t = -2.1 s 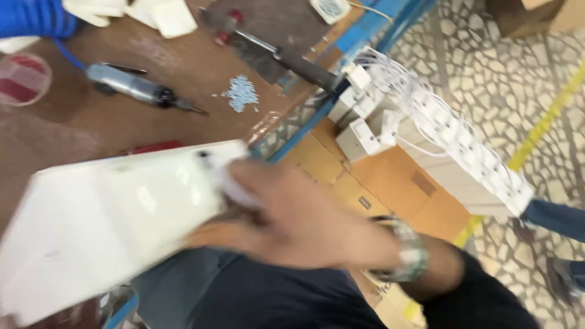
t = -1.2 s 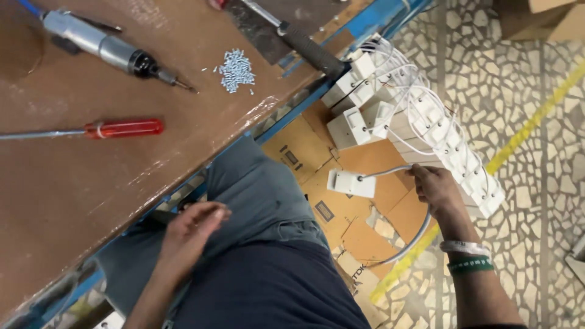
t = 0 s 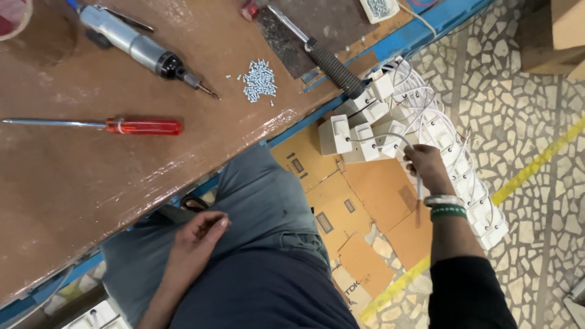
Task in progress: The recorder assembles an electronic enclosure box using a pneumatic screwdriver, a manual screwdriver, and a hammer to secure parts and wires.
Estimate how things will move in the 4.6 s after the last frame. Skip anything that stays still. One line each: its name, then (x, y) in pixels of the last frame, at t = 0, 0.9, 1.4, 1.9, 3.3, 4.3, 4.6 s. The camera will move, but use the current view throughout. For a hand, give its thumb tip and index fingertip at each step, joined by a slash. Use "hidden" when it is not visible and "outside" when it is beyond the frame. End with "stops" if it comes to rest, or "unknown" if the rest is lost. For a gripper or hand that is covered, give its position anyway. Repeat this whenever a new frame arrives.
white enclosure box with cable: (335, 135) hidden hidden (335, 165) stops
silver pneumatic screwdriver: (139, 48) (139, 48) (139, 48) (139, 48) (139, 48) (160, 43) (206, 8)
left hand: (222, 223)/(225, 217) (107, 300)/(104, 284) unknown

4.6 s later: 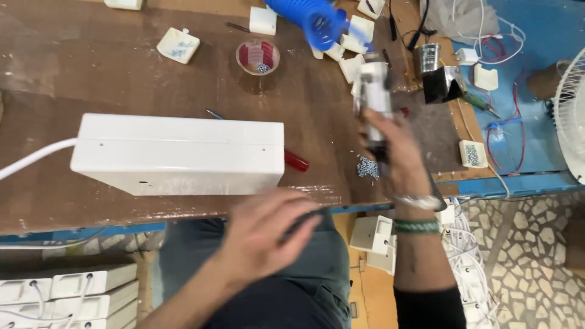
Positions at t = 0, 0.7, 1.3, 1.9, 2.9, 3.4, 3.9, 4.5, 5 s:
silver pneumatic screwdriver: (375, 105) (469, 192) (456, 197) (379, 195) (346, 195) (298, 88) (275, 79) (274, 76) (280, 78)
small silver screw: hidden hidden hidden (298, 212) (293, 213) (262, 163) (263, 160) (267, 160) (273, 165)
left hand: (311, 217)/(309, 199) (339, 155)/(340, 153) (326, 241)/(335, 235) (280, 220)/(291, 210) (281, 223)/(286, 212) (268, 179)/(241, 131) (267, 173)/(244, 125) (269, 164)/(248, 124) (267, 173)/(247, 119)
right hand: (366, 116)/(362, 113) (446, 198)/(436, 176) (437, 203)/(421, 177) (409, 174)/(403, 142) (375, 173)/(375, 141) (293, 88)/(298, 65) (269, 94)/(275, 67) (254, 119)/(261, 94) (264, 121)/(271, 97)

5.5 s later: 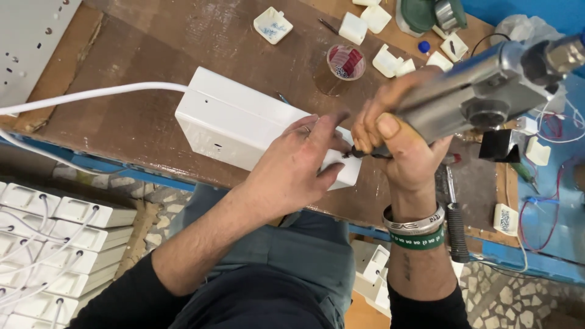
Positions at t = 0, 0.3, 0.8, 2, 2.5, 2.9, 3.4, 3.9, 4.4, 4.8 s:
silver pneumatic screwdriver: (462, 99) (449, 89) outside (487, 255) (482, 262) (459, 251) (450, 240) (387, 196) (299, 42) (300, 47)
small silver screw: hidden hidden hidden (353, 269) (336, 252) (328, 247) (327, 240) (280, 219) (217, 135) (217, 138)
left hand: (340, 167)/(346, 115) (338, 166)/(346, 112) (407, 240)/(415, 229) (348, 272)/(355, 266) (323, 253)/(331, 244) (314, 249)/(323, 241) (314, 245)/(321, 237) (279, 223)/(274, 196) (230, 144)/(177, 106) (227, 140)/(176, 104)
right hand: (382, 119)/(392, 106) (376, 111)/(386, 92) (559, 230)/(558, 220) (463, 256)/(455, 240) (484, 264)/(467, 240) (462, 253)/(448, 230) (446, 240)/(435, 218) (382, 185)/(373, 157) (258, 39)/(259, 37) (258, 41)/(258, 36)

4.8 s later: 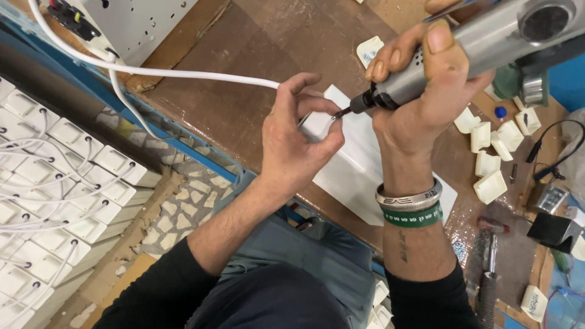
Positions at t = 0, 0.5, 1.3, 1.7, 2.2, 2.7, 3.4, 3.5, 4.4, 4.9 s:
white enclosure box with cable: (361, 163) (361, 163) (361, 163) (361, 163) (361, 163) (365, 155) (314, 204) (304, 211) (344, 147) (348, 151)
silver pneumatic screwdriver: (471, 53) (458, 43) (461, 46) (465, 31) outside (467, 208) (448, 215) stops
left hand: (337, 123)/(312, 76) (334, 121)/(306, 79) (338, 122)/(311, 77) (337, 120)/(311, 77) (320, 114)/(301, 75) (333, 87)/(333, 69) (272, 194)/(241, 142) (264, 205)/(228, 151) (277, 152)/(255, 73) (381, 205)/(389, 126)
right hand: (437, 37)/(430, 33) (391, 44)/(406, 13) (389, 46)/(402, 33) (384, 32)/(393, 11) (564, 74)/(577, 39) (439, 200)/(463, 202) (403, 231)/(368, 227) (397, 234)/(357, 223) (413, 210)/(439, 161) (469, 193)/(431, 165)

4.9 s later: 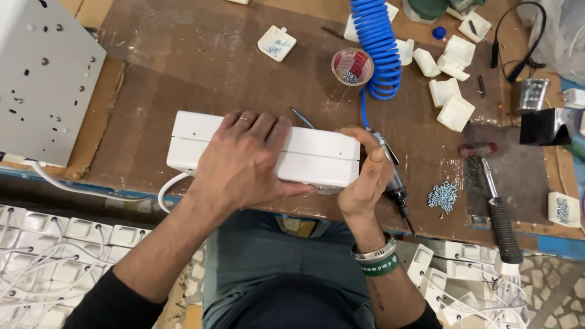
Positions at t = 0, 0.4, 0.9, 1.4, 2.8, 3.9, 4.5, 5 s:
silver pneumatic screwdriver: (390, 175) (390, 175) (390, 175) (390, 175) (390, 175) (522, 210) (524, 247) (520, 111)
small silver screw: hidden hidden hidden hidden (346, 230) (348, 215) (348, 220) (353, 172)
left hand: (308, 193)/(281, 117) (309, 193)/(280, 120) (306, 185)/(280, 121) (312, 185)/(279, 118) (344, 243)/(348, 233) (334, 231)/(346, 220) (338, 234)/(348, 224) (350, 191)/(338, 151)
right hand: (380, 150)/(348, 133) (382, 149)/(347, 134) (421, 169)/(426, 160) (433, 186)/(427, 177) (358, 235)/(352, 233) (497, 191)/(507, 162) (475, 238)/(483, 196) (428, 113)/(440, 84)

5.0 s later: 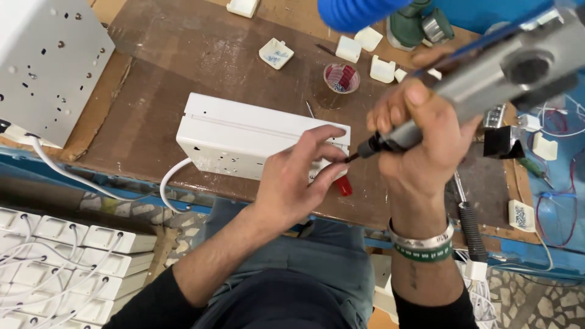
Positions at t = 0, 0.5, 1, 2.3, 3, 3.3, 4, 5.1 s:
silver pneumatic screwdriver: (480, 87) (459, 49) (419, 49) (400, 46) (437, 58) outside outside (482, 157)
small silver screw: (345, 162) (345, 137) (331, 133) (328, 130) (338, 131) (343, 131) (343, 131) hidden
left hand: (344, 170)/(336, 131) (343, 184)/(312, 121) (342, 181)/(310, 121) (341, 177)/(308, 119) (341, 169)/(314, 112) (395, 218)/(401, 208) (402, 212)/(407, 211) (303, 208)/(310, 204)
right hand: (413, 90)/(422, 71) (405, 52)/(416, 36) (370, 63)/(380, 48) (351, 91)/(355, 72) (394, 69)/(403, 55) (567, 184)/(568, 164) (538, 242)/(542, 232) (430, 158)/(421, 136)

